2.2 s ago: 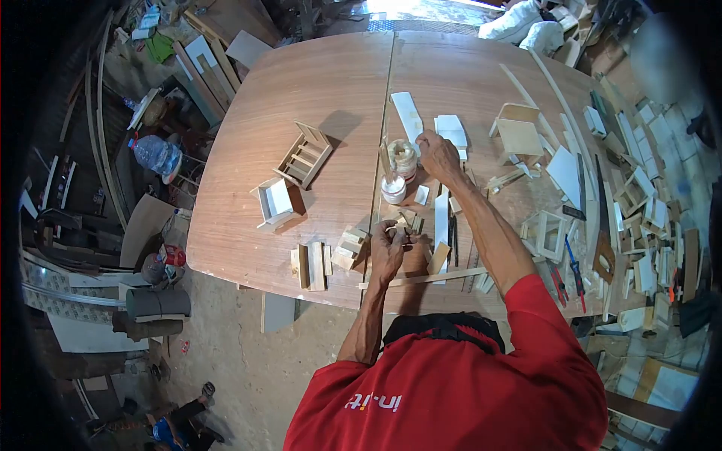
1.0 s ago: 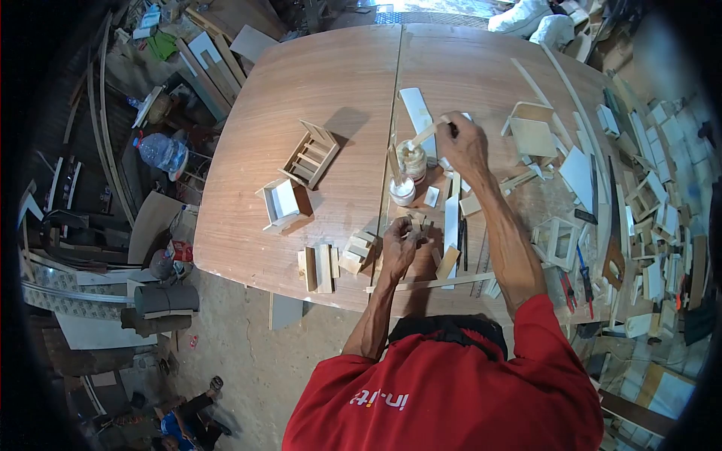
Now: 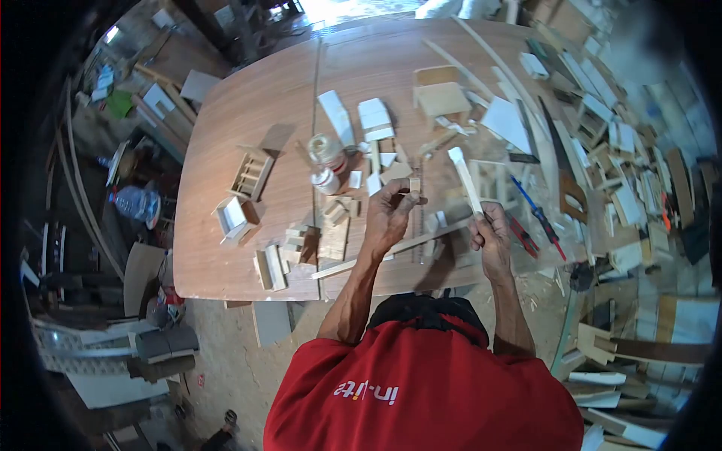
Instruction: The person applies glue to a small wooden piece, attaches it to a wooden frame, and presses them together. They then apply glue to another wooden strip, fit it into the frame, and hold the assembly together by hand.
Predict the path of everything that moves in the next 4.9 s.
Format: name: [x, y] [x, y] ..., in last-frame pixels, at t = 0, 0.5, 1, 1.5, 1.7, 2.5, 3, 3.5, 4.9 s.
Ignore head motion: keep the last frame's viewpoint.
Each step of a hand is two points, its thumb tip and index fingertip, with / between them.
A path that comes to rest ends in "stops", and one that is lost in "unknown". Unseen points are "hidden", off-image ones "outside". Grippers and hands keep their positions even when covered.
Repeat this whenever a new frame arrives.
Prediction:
flat wooden glue spreader stick: [466, 182] [517, 204] [522, 195] [528, 191] [526, 190] [532, 185] [529, 187] [526, 190] [520, 195]
small short wooden slat: [414, 187] [488, 190] [501, 177] [504, 173] [501, 172] [496, 174] [501, 169] [501, 171] [490, 169]
left hand: [417, 194]/[418, 190] [488, 200]/[487, 194] [497, 187]/[499, 178] [499, 182]/[501, 173] [496, 182]/[498, 174] [492, 183]/[493, 176] [493, 177]/[494, 169] [493, 180]/[497, 171] [483, 167]/[480, 160]
right hand: [480, 213]/[476, 208] [533, 231]/[525, 221] [542, 219]/[531, 215] [545, 219]/[545, 208] [544, 218]/[545, 207] [549, 213]/[549, 201] [553, 204]/[546, 203] [548, 205]/[544, 204] [536, 202]/[533, 204]

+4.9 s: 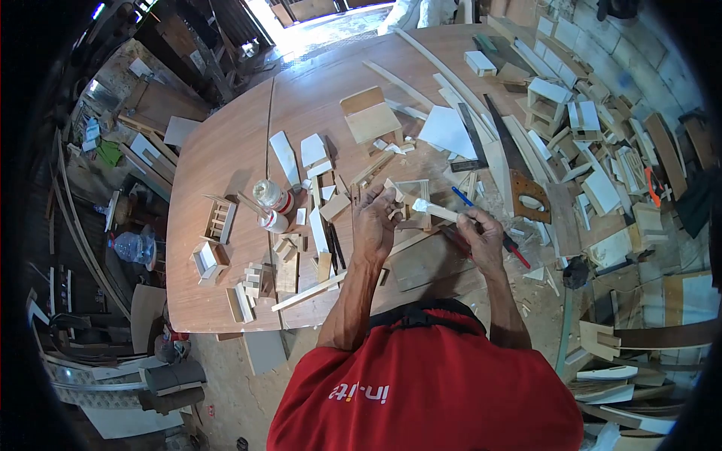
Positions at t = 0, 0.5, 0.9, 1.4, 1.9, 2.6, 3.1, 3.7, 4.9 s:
flat wooden glue spreader stick: [440, 212] [441, 202] [434, 203] [439, 198] [438, 195] [442, 196] [432, 199] [433, 199] [289, 201]
small short wooden slat: [397, 192] [397, 190] [399, 191] [401, 190] [406, 192] [401, 184] [402, 188] [396, 194] [290, 240]
left hand: [387, 192]/[385, 185] [391, 192]/[393, 189] [394, 194]/[395, 190] [395, 192]/[394, 189] [401, 193]/[400, 192] [397, 190]/[398, 188] [399, 188]/[406, 192] [393, 193]/[398, 195] [293, 243]/[289, 246]
right hand: [460, 216]/[459, 218] [460, 208]/[458, 211] [456, 207]/[455, 208] [460, 208]/[454, 215] [455, 209]/[451, 213] [456, 217]/[451, 209] [443, 223]/[442, 209] [451, 223]/[452, 211] [325, 205]/[323, 200]

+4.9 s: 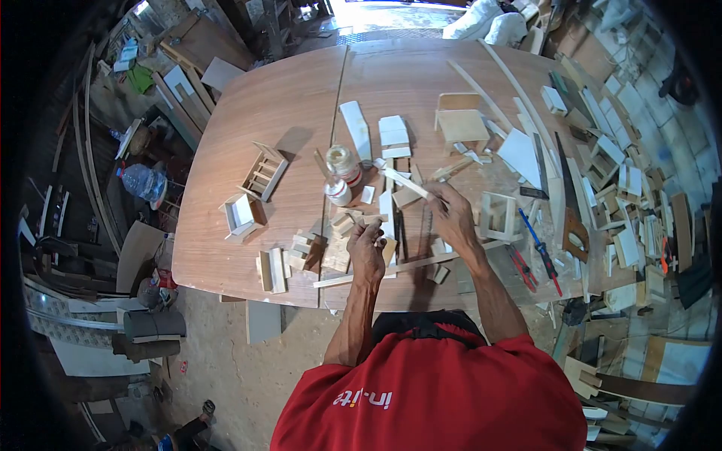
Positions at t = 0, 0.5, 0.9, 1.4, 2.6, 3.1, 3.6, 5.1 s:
flat wooden glue spreader stick: [404, 180] [345, 153] [350, 170] [333, 186] [346, 188] stops
small short wooden slat: [373, 219] [336, 229] [329, 242] hidden [497, 220] [523, 231] [524, 214] [499, 204]
left hand: [375, 222]/[371, 224] [338, 229]/[335, 228] [330, 236]/[329, 237] [330, 237]/[326, 239] [496, 224]/[495, 221] [523, 233]/[520, 235] [525, 216]/[522, 216] [480, 202]/[473, 198]
right hand: [432, 194]/[429, 189] [361, 157]/[361, 158] [370, 162]/[371, 164] [348, 184]/[348, 182] [551, 238]/[557, 229] [554, 243]/[552, 242] [538, 231]/[548, 212] [510, 210]/[511, 184]

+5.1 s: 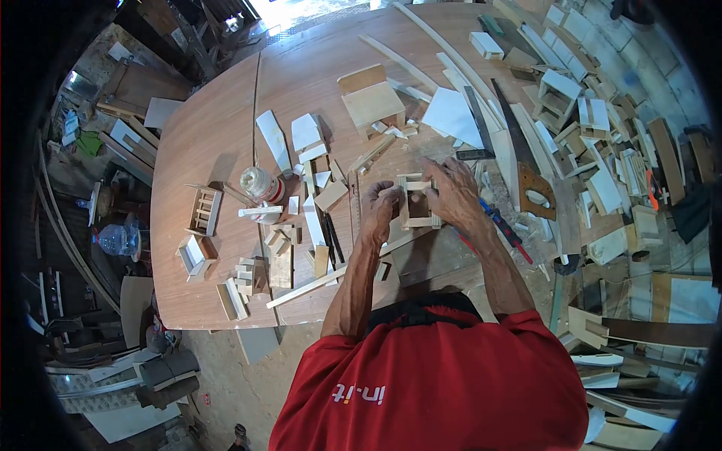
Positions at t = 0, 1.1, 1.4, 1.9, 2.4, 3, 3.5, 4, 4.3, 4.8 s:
left hand: [396, 188]/[393, 183] [398, 189]/[397, 186] [397, 188]/[399, 186] [398, 189]/[402, 186] stops
right hand: [432, 190]/[426, 160] [432, 190]/[427, 167] [431, 188]/[427, 168] [432, 187]/[423, 175] [431, 191]/[422, 173] [433, 181]/[446, 172] stops

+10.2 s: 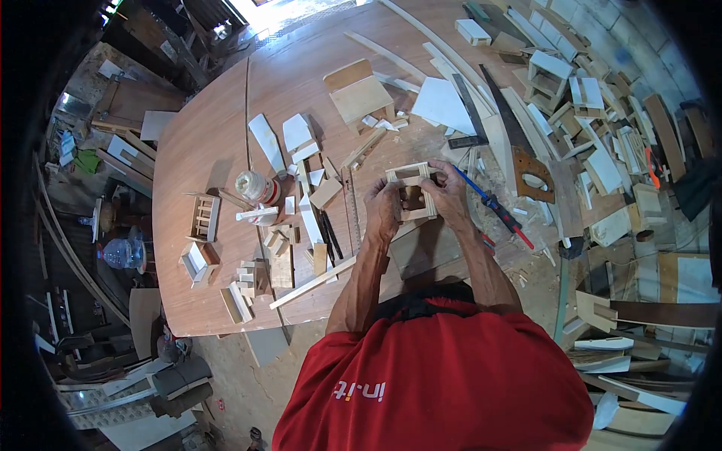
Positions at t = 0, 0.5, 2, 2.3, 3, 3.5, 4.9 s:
left hand: [397, 184]/[399, 180] [398, 184]/[400, 181] [393, 183]/[389, 187] [369, 201]/[352, 194] [254, 304]/[249, 301] [263, 295]/[257, 290] [262, 294]/[262, 291]
right hand: [423, 179]/[427, 165] [427, 179]/[428, 164] [424, 180]/[428, 167] [429, 178]/[441, 165] [352, 265]/[357, 275] [309, 306]/[317, 306] [257, 289]/[267, 273]

